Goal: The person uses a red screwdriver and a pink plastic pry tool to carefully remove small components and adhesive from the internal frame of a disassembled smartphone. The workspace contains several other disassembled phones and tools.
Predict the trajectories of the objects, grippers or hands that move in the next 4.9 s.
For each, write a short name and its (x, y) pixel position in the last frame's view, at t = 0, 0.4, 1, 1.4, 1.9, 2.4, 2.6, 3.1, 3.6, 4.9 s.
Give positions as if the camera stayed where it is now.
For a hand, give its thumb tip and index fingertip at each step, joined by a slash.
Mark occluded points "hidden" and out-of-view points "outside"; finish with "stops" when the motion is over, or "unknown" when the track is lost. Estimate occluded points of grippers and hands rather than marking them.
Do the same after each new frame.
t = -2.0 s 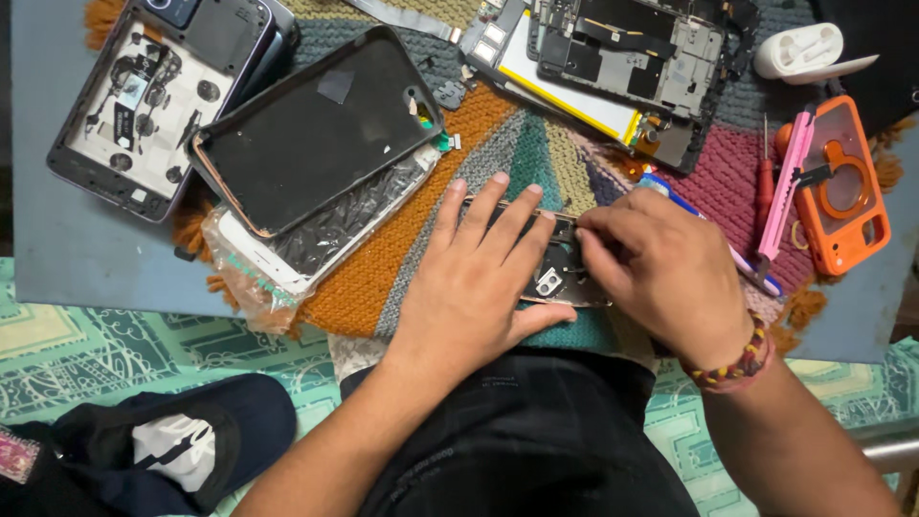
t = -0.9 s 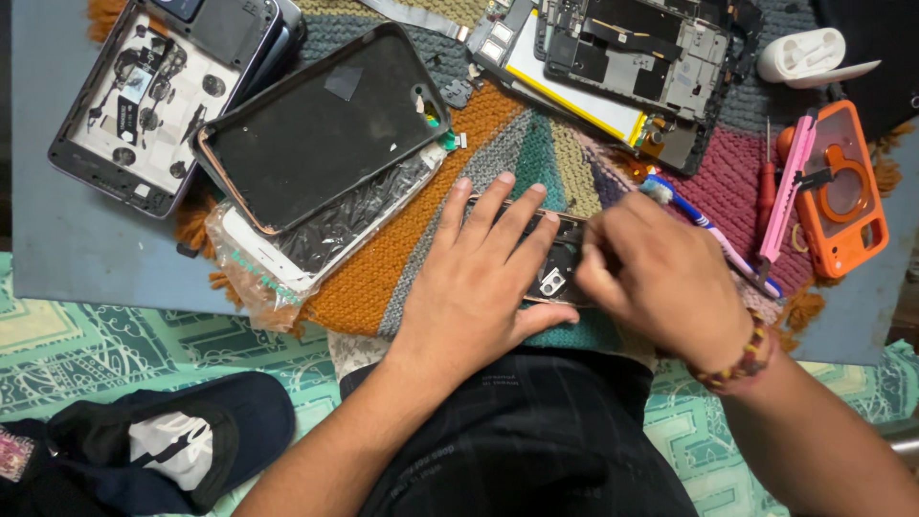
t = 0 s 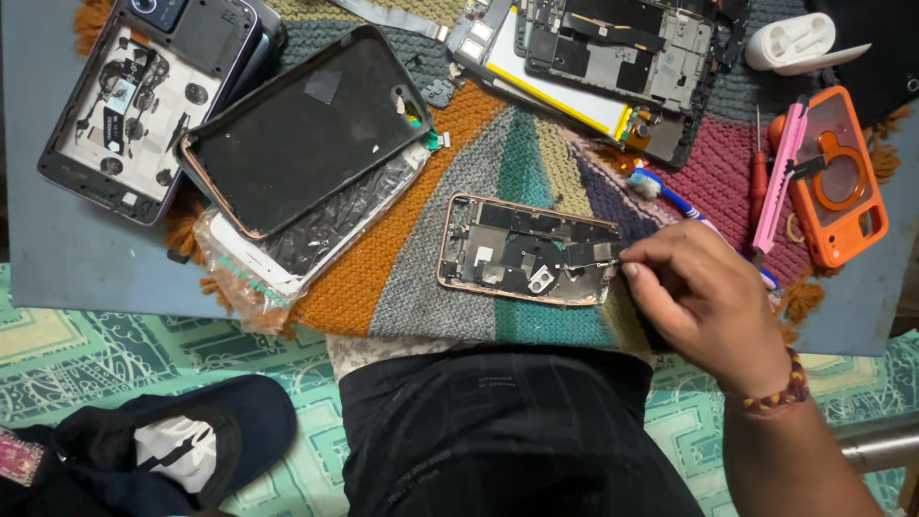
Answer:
rose-gold open smartphone frame: (528, 251) (528, 251) (528, 251) (547, 247) (543, 245) (539, 252) (547, 250) (557, 246) (559, 243) (560, 251)
red screwdriver: (760, 175) (760, 175) (760, 175) (760, 175) (760, 175) (760, 175) (760, 175) (760, 175) (760, 175) (836, 216)
pink utility knife pry tool: (780, 180) (780, 180) (780, 180) (780, 180) (780, 180) (780, 180) (780, 180) (780, 180) (780, 180) (822, 167)
left hand: (317, 263)/(247, 209) (250, 267)/(168, 198) (460, 335)/(441, 246) (496, 303)/(484, 189) (481, 340)/(469, 246) (484, 342)/(485, 295) (500, 354)/(495, 311) (530, 374)/(539, 343) (507, 292)/(536, 264) (540, 255)/(588, 191)
right hand: (632, 271)/(633, 255) (648, 272)/(648, 257) (661, 277)/(663, 259) (606, 309)/(615, 283) (629, 246)/(636, 227) (625, 238)/(612, 205) (614, 247)/(616, 210) (687, 251)/(699, 227) (772, 219)/(795, 205) outside/(892, 232)

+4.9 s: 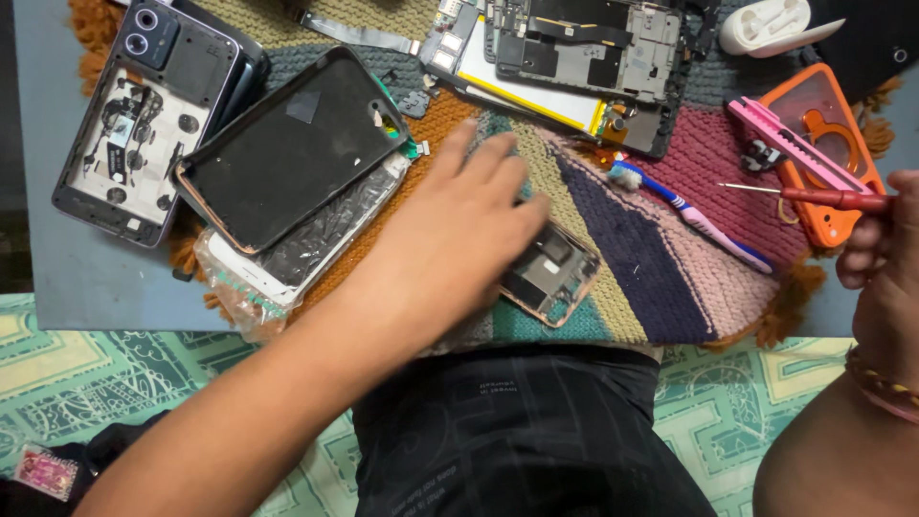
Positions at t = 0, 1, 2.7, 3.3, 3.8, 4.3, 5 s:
rose-gold open smartphone frame: (523, 253) (476, 247) (457, 246) stops
red screwdriver: (816, 197) (665, 280) (597, 298) (640, 280) (622, 285) (634, 284) (626, 299)
pink utility knife pry tool: (798, 148) (720, 167) stops
left hand: (497, 259)/(538, 193) (504, 299)/(497, 258) stops
right hand: (910, 192)/(876, 210) (697, 276)/(718, 254) (602, 340)/(599, 295) (656, 323)/(642, 289) (640, 322)/(628, 288) (640, 316)/(639, 290) (635, 332)/(636, 305)

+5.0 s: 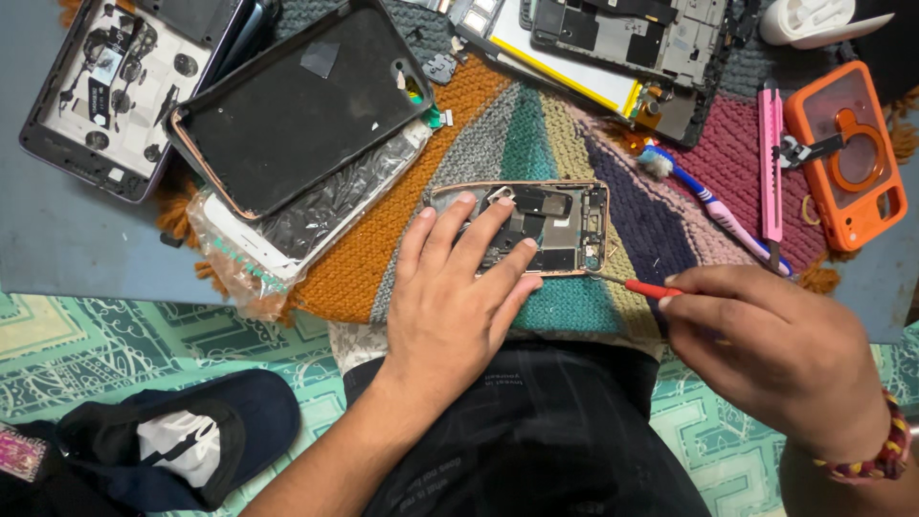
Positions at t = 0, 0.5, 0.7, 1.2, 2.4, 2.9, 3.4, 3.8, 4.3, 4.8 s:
red screwdriver: (669, 294) (677, 284) (725, 223) (786, 147) (745, 147) stops
pink utility knife pry tool: (770, 165) (770, 165) (770, 165) (770, 165) (743, 306) (729, 302) (727, 302) (720, 304) (709, 282) (702, 311)
right hand: (670, 328)/(676, 300) (681, 311)/(684, 282) (737, 234)/(753, 211) (811, 185)/(823, 171) (699, 315)/(727, 294) (679, 305)/(711, 295) (681, 304)/(713, 295) (683, 329)/(682, 309) (685, 295)/(706, 254) (682, 343)/(694, 324)

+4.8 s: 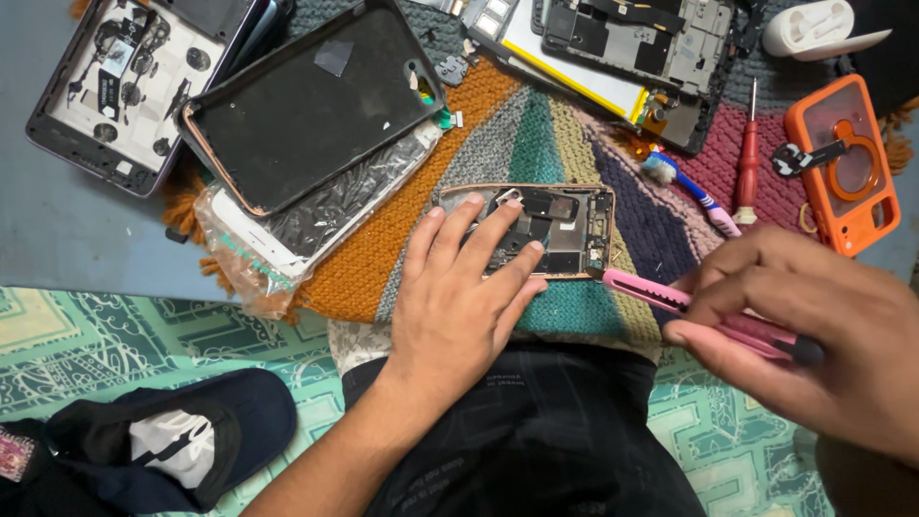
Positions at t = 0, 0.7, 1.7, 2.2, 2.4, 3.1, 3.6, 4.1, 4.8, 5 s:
pink utility knife pry tool: (711, 313) (711, 292) (773, 180) (787, 183) stops
left hand: (540, 285)/(537, 247) (539, 287)/(537, 248) (541, 287)/(537, 247) (542, 288)/(538, 249) (543, 288)/(539, 248) (543, 288)/(539, 248) (542, 290)/(537, 247) (539, 291)/(531, 242) (505, 287)/(510, 201) (509, 288)/(519, 226)
right hand: (687, 346)/(700, 327) (697, 327)/(707, 286) (792, 212)/(806, 209) (749, 205)/(773, 177) (749, 207)/(763, 177) (607, 290)/(604, 270) (600, 279)/(601, 269) (610, 253)/(602, 218) (539, 290)/(538, 247) (541, 289)/(541, 248)

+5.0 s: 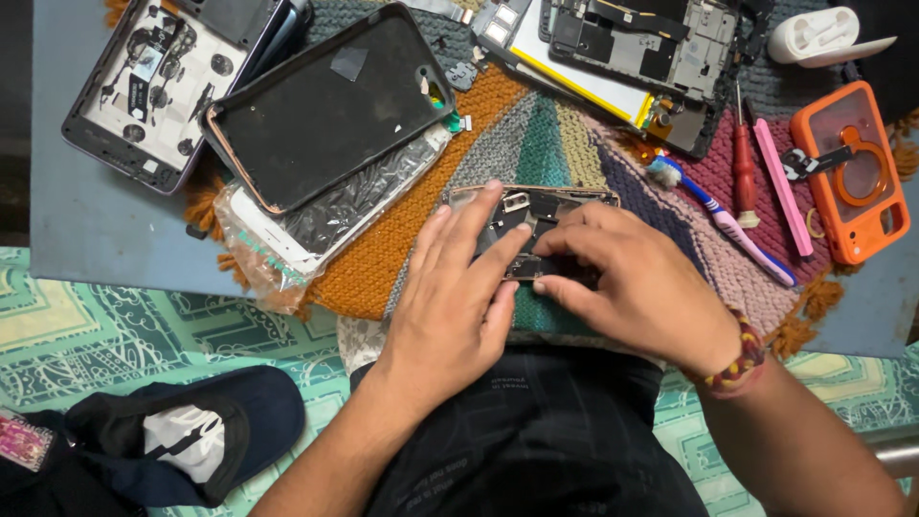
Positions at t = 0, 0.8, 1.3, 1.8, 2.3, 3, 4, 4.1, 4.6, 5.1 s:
left hand: (511, 288)/(521, 227) (521, 283)/(518, 244) stops
right hand: (543, 289)/(543, 249) (617, 289)/(622, 261) (604, 291)/(612, 275) (604, 292)/(611, 277) (605, 290)/(613, 274) (620, 260)/(625, 243) (607, 256)/(608, 235) (606, 253)/(610, 234) (642, 228)/(637, 211) (730, 236)/(745, 204)

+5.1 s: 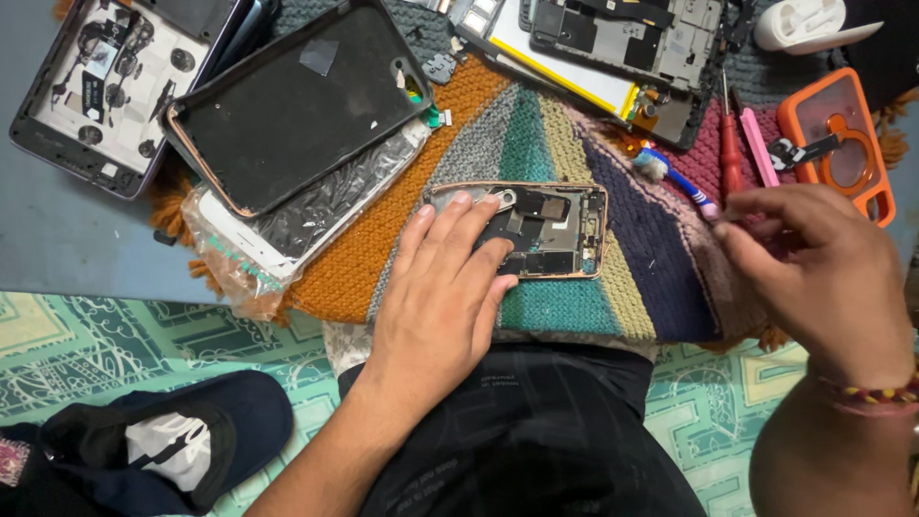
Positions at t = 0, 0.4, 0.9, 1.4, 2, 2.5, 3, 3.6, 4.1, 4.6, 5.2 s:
pink utility knife pry tool: (768, 172) (768, 172) (768, 172) (772, 177) (748, 268) (716, 285) (711, 282) (706, 293) (712, 263) (695, 204) (767, 245)
right hand: (722, 230)/(737, 197) (720, 233)/(738, 207) (704, 237)/(725, 206) (769, 178)/(788, 166) (745, 285)/(735, 254) (694, 298)/(690, 272) (690, 299)/(683, 273) (689, 313)/(683, 287) (702, 285)/(683, 262) (709, 230)/(681, 212) (768, 273)/(773, 235)

